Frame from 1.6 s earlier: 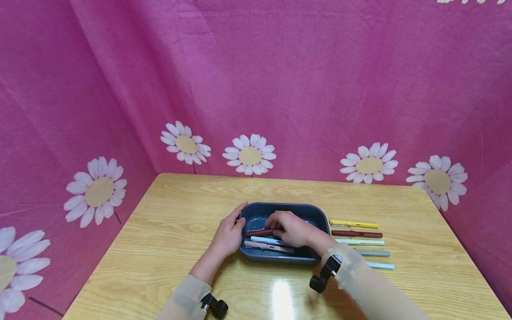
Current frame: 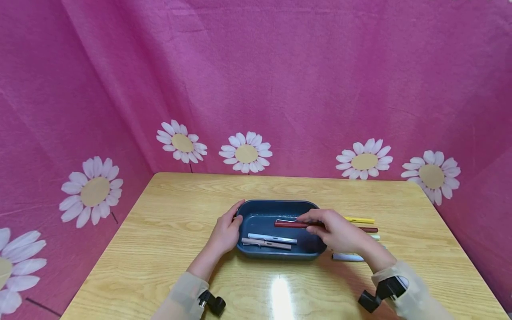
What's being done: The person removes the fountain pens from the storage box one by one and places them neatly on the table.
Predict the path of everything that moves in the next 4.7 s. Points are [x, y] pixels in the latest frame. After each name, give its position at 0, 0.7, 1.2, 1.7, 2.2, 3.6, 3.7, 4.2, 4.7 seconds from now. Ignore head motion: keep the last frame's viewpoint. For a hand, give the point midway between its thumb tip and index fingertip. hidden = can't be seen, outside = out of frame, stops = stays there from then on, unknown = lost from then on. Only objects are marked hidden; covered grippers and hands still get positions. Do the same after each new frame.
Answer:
dark red fountain pen: [301, 225] [319, 230] [328, 232] [345, 238] [362, 247] [366, 269] [366, 269] [364, 271] [361, 270]
right hand: [303, 222] [320, 229] [329, 231] [341, 237] [359, 244] [362, 264] [362, 264] [361, 265] [360, 257]

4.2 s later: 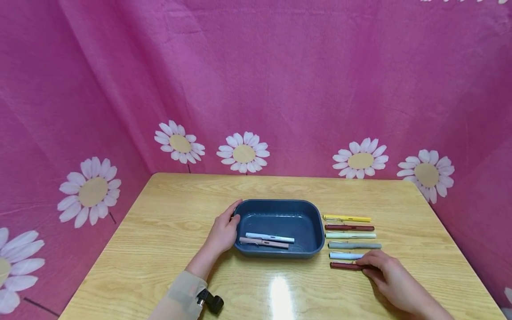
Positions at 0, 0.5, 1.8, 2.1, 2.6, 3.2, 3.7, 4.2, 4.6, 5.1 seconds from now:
right hand: [357, 263] [356, 255] [317, 217] [307, 214] [296, 213] [285, 213] [280, 215] [273, 222] [271, 228] [269, 228]

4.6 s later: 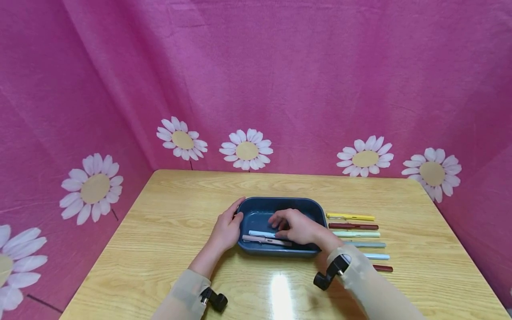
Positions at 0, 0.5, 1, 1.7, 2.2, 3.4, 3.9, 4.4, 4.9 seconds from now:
light blue fountain pen: [270, 235] [270, 234] [269, 232] [273, 224] [279, 224] [317, 224] [334, 229] [351, 239] [363, 250]
right hand: [274, 226] [272, 226] [274, 227] [275, 223] [282, 222] [319, 226] [334, 231] [349, 240] [361, 249]

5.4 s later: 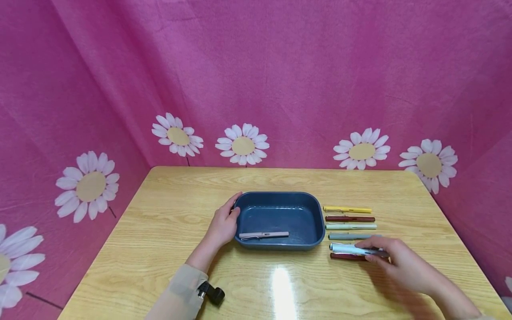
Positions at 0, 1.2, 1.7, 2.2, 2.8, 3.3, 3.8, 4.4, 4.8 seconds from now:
light blue fountain pen: [360, 252] [358, 266] [358, 268] [357, 266] [357, 266] [353, 267] stops
right hand: [358, 250] [357, 262] [359, 264] [358, 264] [359, 263] [357, 259] [344, 242] [325, 224] [314, 219]

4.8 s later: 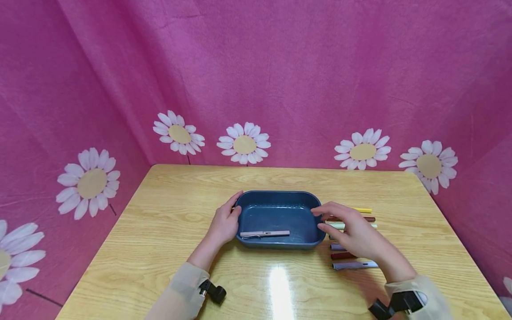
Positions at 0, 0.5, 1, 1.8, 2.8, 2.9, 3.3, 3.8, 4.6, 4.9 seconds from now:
pale pink fountain pen: [265, 234] [265, 234] [265, 234] [265, 234] [264, 232] [264, 233] [266, 227] [270, 220] [289, 214] [300, 218]
right hand: [316, 218] [303, 213] [292, 212] [276, 218] [267, 227] [268, 226] [270, 221] [275, 218] [295, 212] [305, 217]

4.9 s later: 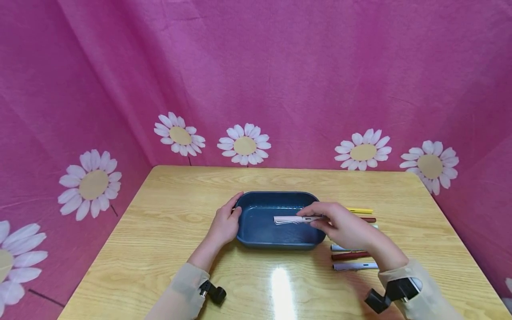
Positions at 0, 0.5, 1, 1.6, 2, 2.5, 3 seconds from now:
pale pink fountain pen: [300, 219] [333, 231] [356, 246] [362, 269] [363, 279] stops
right hand: [305, 218] [336, 231] [358, 244] [368, 266] [363, 277] stops

